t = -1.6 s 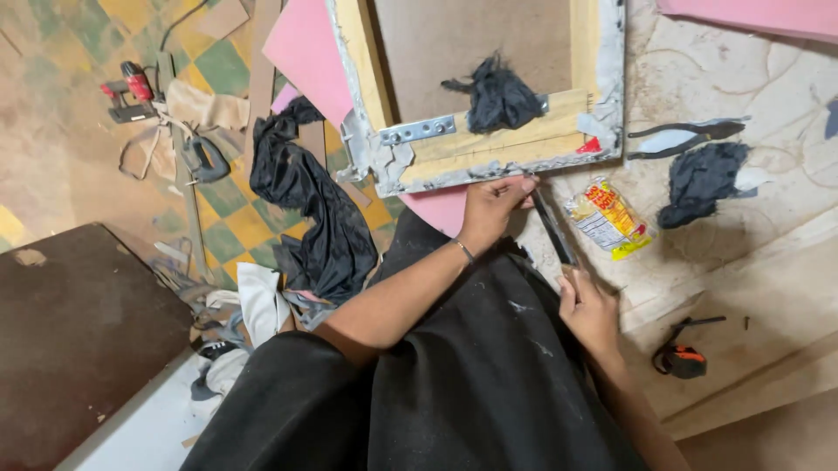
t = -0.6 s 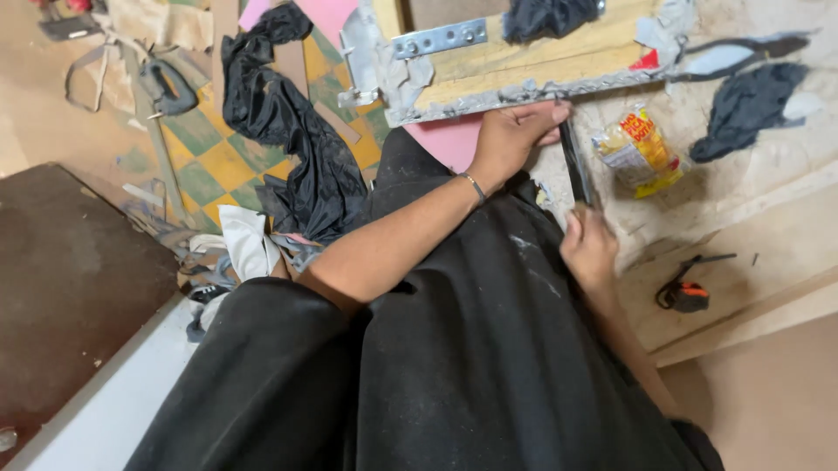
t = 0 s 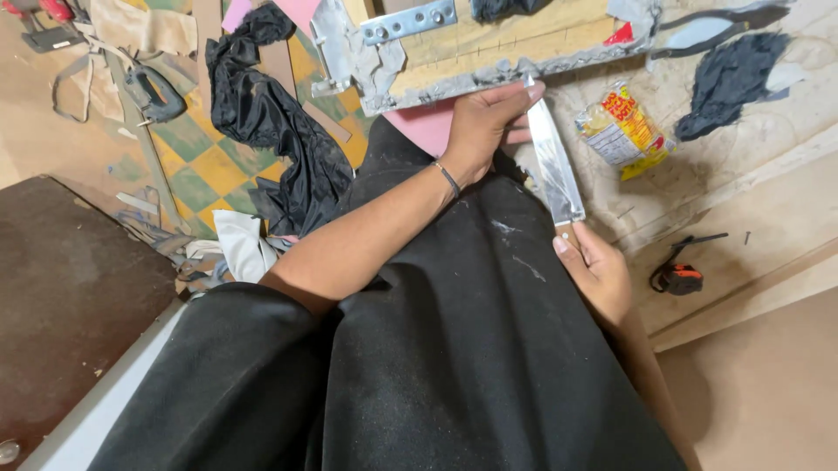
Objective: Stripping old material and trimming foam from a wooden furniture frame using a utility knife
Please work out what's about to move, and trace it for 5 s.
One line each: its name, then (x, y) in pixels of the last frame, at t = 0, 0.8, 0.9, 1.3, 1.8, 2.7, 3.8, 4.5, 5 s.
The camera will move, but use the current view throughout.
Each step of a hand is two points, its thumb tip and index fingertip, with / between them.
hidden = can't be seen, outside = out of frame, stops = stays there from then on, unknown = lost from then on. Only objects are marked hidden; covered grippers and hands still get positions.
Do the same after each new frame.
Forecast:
large steel knife with wooden handle: (557, 173) (562, 148) (557, 155) (569, 157) (551, 136) (556, 153) (552, 162) (563, 162) (552, 145)
left hand: (532, 98)/(538, 94) (535, 92)/(524, 83) (530, 89)/(518, 80) (527, 73)/(530, 73) (528, 89)/(524, 84) (530, 94)/(527, 91) (526, 92)/(527, 92) (524, 80)/(526, 86) (523, 86)/(529, 78)
right hand: (561, 248)/(557, 230) (560, 197)/(567, 187) (553, 191)/(558, 191) (587, 219)/(576, 236) (552, 174)/(556, 170) (550, 196)/(556, 185) (574, 214)/(551, 221) (583, 217)/(563, 237) (554, 188)/(560, 183)

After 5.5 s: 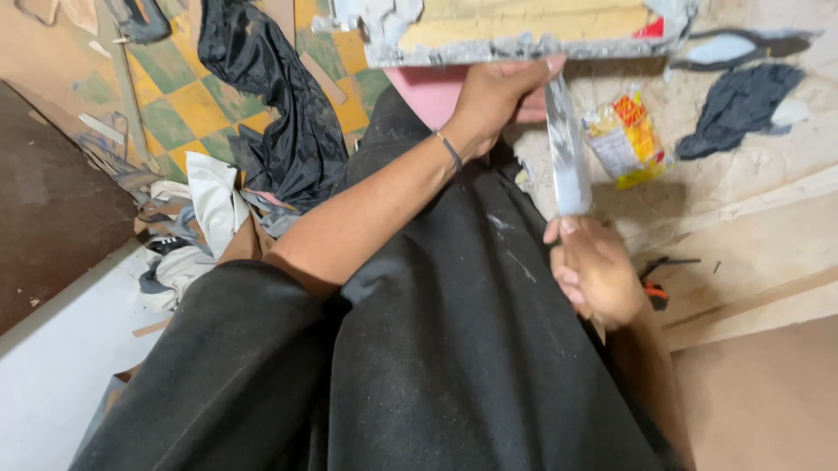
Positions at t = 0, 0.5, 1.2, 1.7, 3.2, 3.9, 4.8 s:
large steel knife with wooden handle: (568, 164) (567, 149) (570, 135) (574, 153) (578, 146) (564, 148) (580, 135)
right hand: (569, 221)/(552, 237) (568, 211)/(550, 222) (554, 194)/(544, 202) (579, 214)/(556, 233) (587, 215)/(562, 219) (551, 210)/(558, 218) (592, 200)/(567, 216)

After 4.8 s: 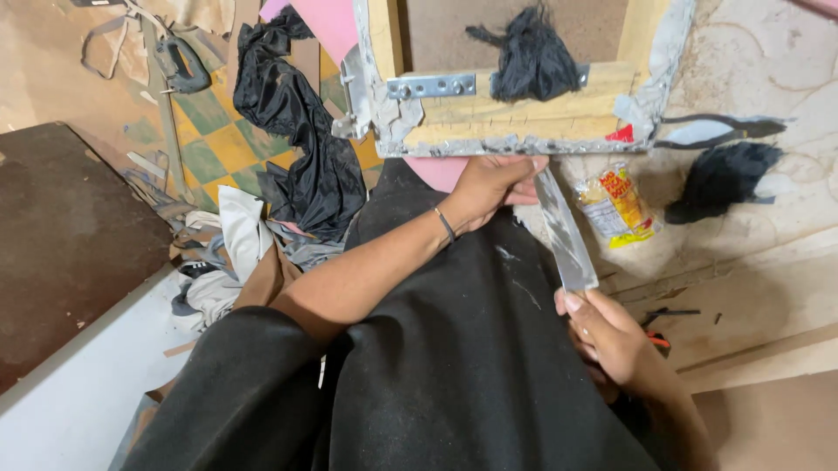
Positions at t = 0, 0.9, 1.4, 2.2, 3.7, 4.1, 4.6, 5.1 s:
large steel knife with wooden handle: (567, 239) (580, 235) (549, 225) (556, 215) (539, 245) (541, 245) (529, 238) (535, 211)
left hand: (535, 165)/(545, 166) (542, 157)/(554, 163) (535, 163)/(535, 160) (528, 172)/(536, 163) (510, 192)/(520, 176) (519, 172)/(526, 165) (519, 174)/(522, 174) (512, 166)/(523, 165)
right hand: (577, 302)/(556, 312) (594, 305)/(579, 325) (539, 277)/(538, 295) (552, 243)/(565, 232) (550, 303)/(536, 308) (548, 307)/(536, 317) (531, 288)/(520, 298) (533, 267)/(525, 270)

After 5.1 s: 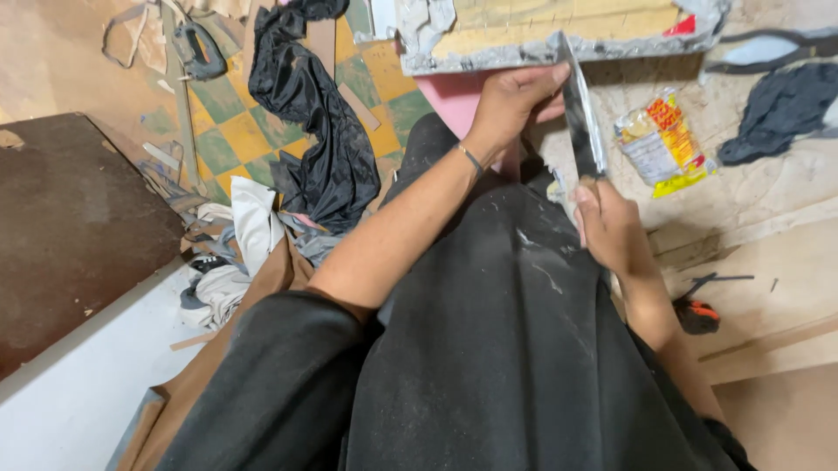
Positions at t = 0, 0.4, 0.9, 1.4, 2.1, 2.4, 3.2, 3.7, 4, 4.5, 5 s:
large steel knife with wooden handle: (584, 128) (583, 152) (573, 159) (580, 164) (559, 171) (561, 157) (551, 153) (545, 155) (545, 153) (545, 167) (543, 162)
left hand: (559, 74)/(569, 79) (565, 83)/(568, 78) (563, 86)/(571, 82) (560, 94)/(566, 88) (556, 88)/(558, 89) (549, 87)/(549, 87) (544, 87)/(542, 94) (537, 87)/(539, 90) (536, 88)/(542, 87) (533, 84)/(544, 82) (529, 77)/(537, 78)
right hand: (582, 195)/(572, 201) (583, 222)/(575, 234) (564, 221)/(558, 231) (579, 225)/(576, 217) (552, 252)/(529, 240) (547, 211)/(548, 204) (526, 211)/(533, 211) (531, 202)/(539, 200) (540, 200)/(554, 194) (544, 240)/(527, 244) (543, 235)/(520, 240)

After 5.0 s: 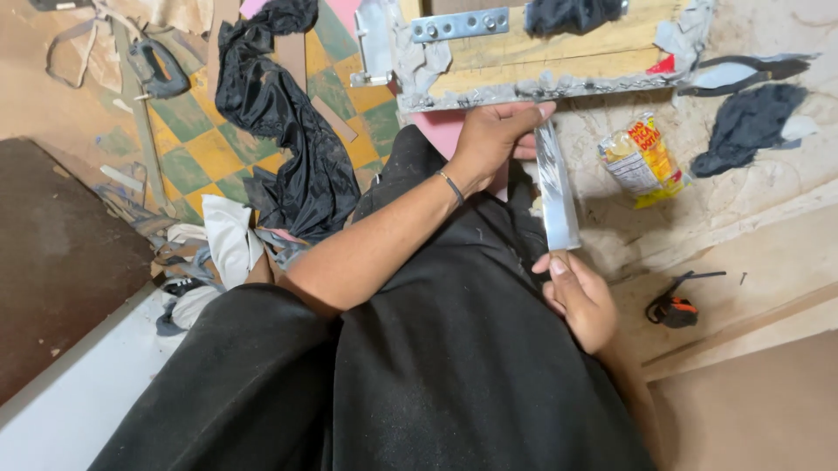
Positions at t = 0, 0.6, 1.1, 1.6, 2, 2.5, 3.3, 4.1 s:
large steel knife with wooden handle: (555, 194) (556, 180) (550, 174) (540, 174) (540, 187) (533, 187) (539, 180) (541, 164)
left hand: (539, 113)/(544, 112) (551, 114)/(552, 113) (541, 107)/(548, 105) (533, 109)/(535, 103) (526, 115)/(529, 111) stops
right hand: (558, 264)/(535, 268) (546, 249)/(536, 246) (541, 219)/(552, 211) (531, 237)/(523, 238) (544, 247)/(523, 259) (527, 239)/(521, 256) (537, 236)/(528, 272) (540, 193)/(551, 190)

